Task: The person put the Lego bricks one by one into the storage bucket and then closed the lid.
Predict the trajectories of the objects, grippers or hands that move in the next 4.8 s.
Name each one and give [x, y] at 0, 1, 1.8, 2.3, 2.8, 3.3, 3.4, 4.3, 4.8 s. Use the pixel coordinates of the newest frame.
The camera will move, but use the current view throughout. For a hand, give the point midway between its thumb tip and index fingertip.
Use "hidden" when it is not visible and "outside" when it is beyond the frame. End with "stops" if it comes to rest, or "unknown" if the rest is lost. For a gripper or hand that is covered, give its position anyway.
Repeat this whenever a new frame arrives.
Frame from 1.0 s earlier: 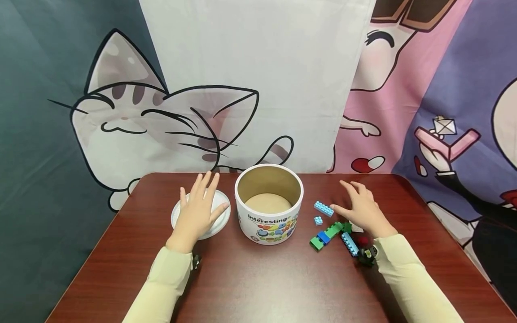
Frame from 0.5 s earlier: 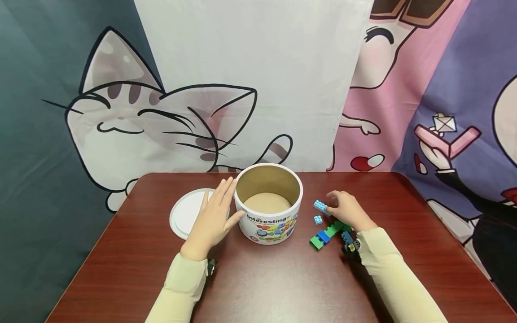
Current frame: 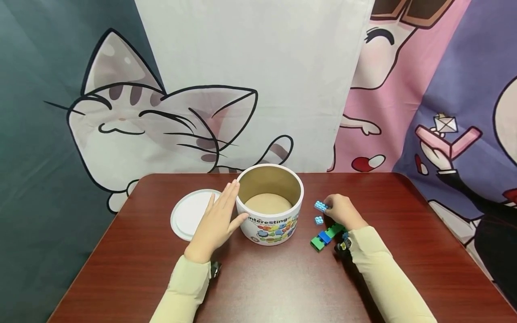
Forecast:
long light blue brick: [322, 206] [319, 196] [315, 174] [292, 172] [273, 179] [262, 195] [258, 201] stops
right hand: [325, 210] [322, 200] [317, 176] [295, 174] [274, 181] [269, 186] [269, 183] [323, 190] [319, 213]

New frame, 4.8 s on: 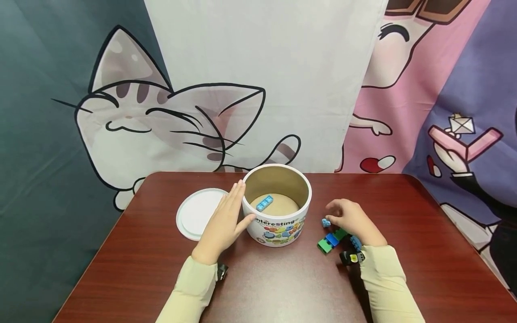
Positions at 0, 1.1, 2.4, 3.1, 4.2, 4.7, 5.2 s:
small light blue brick: [326, 222] [325, 220] [324, 196] [299, 182] [278, 199] stops
right hand: [327, 215] [326, 223] [324, 199] [300, 184] [283, 179] [317, 181] [347, 199]

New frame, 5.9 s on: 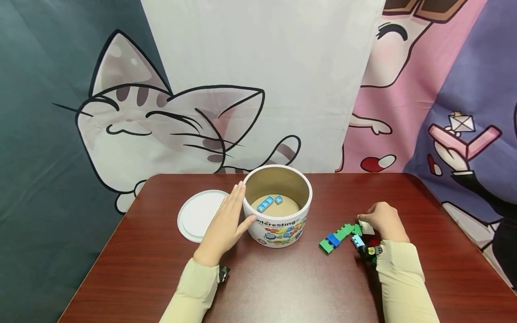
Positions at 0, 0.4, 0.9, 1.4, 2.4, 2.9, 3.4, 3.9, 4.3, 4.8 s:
flat white Lego plate: [367, 227] [367, 229] [368, 228] [362, 216] [334, 199] [319, 189] [294, 184] [268, 213] stops
right hand: [364, 222] [364, 224] [364, 224] [361, 211] [334, 187] [318, 179] [292, 176] [280, 178] [296, 179] [324, 196]

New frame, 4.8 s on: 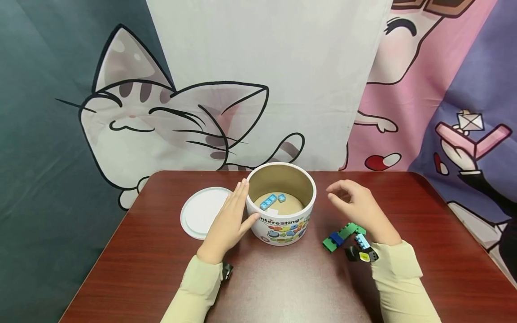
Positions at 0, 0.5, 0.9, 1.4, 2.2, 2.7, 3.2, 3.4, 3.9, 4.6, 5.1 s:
green brick: [360, 231] [360, 231] [360, 231] [360, 228] [361, 220] [349, 207] [332, 195] [326, 191] [305, 184] [289, 186] [271, 208]
right hand: [328, 195] [347, 218] [361, 227] [364, 231] [363, 222] [351, 209] [334, 198] [328, 192] [306, 186] [290, 187] [298, 181]

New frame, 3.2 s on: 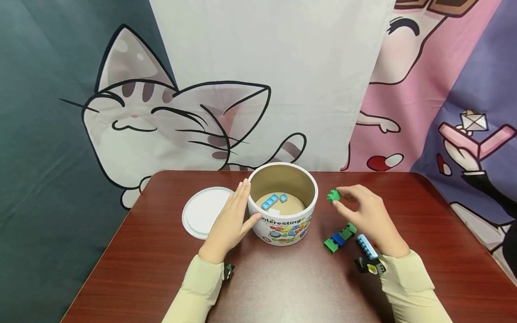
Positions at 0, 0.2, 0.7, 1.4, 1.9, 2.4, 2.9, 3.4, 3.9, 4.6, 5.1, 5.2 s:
green brick: [334, 196] [328, 191] [306, 184] [291, 186] [272, 208] stops
green brick: [351, 229] [351, 229] [351, 229] [351, 229] [351, 229] [351, 229] [351, 227] [352, 226] [351, 226] [347, 219] [337, 206] [335, 203]
right hand: [336, 198] [330, 193] [308, 186] [292, 187] [299, 181] [325, 191] [340, 218] [352, 229] [353, 228] [349, 221] [339, 208] [337, 204]

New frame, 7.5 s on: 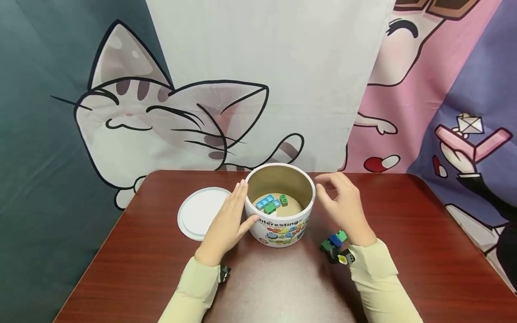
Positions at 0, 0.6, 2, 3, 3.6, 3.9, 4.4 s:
green brick: [341, 235] [341, 235] [341, 233] [332, 213] [325, 195] [314, 188] [288, 189]
right hand: [317, 184] [333, 218] [342, 237] [333, 218] [327, 201] [314, 192] [288, 193]

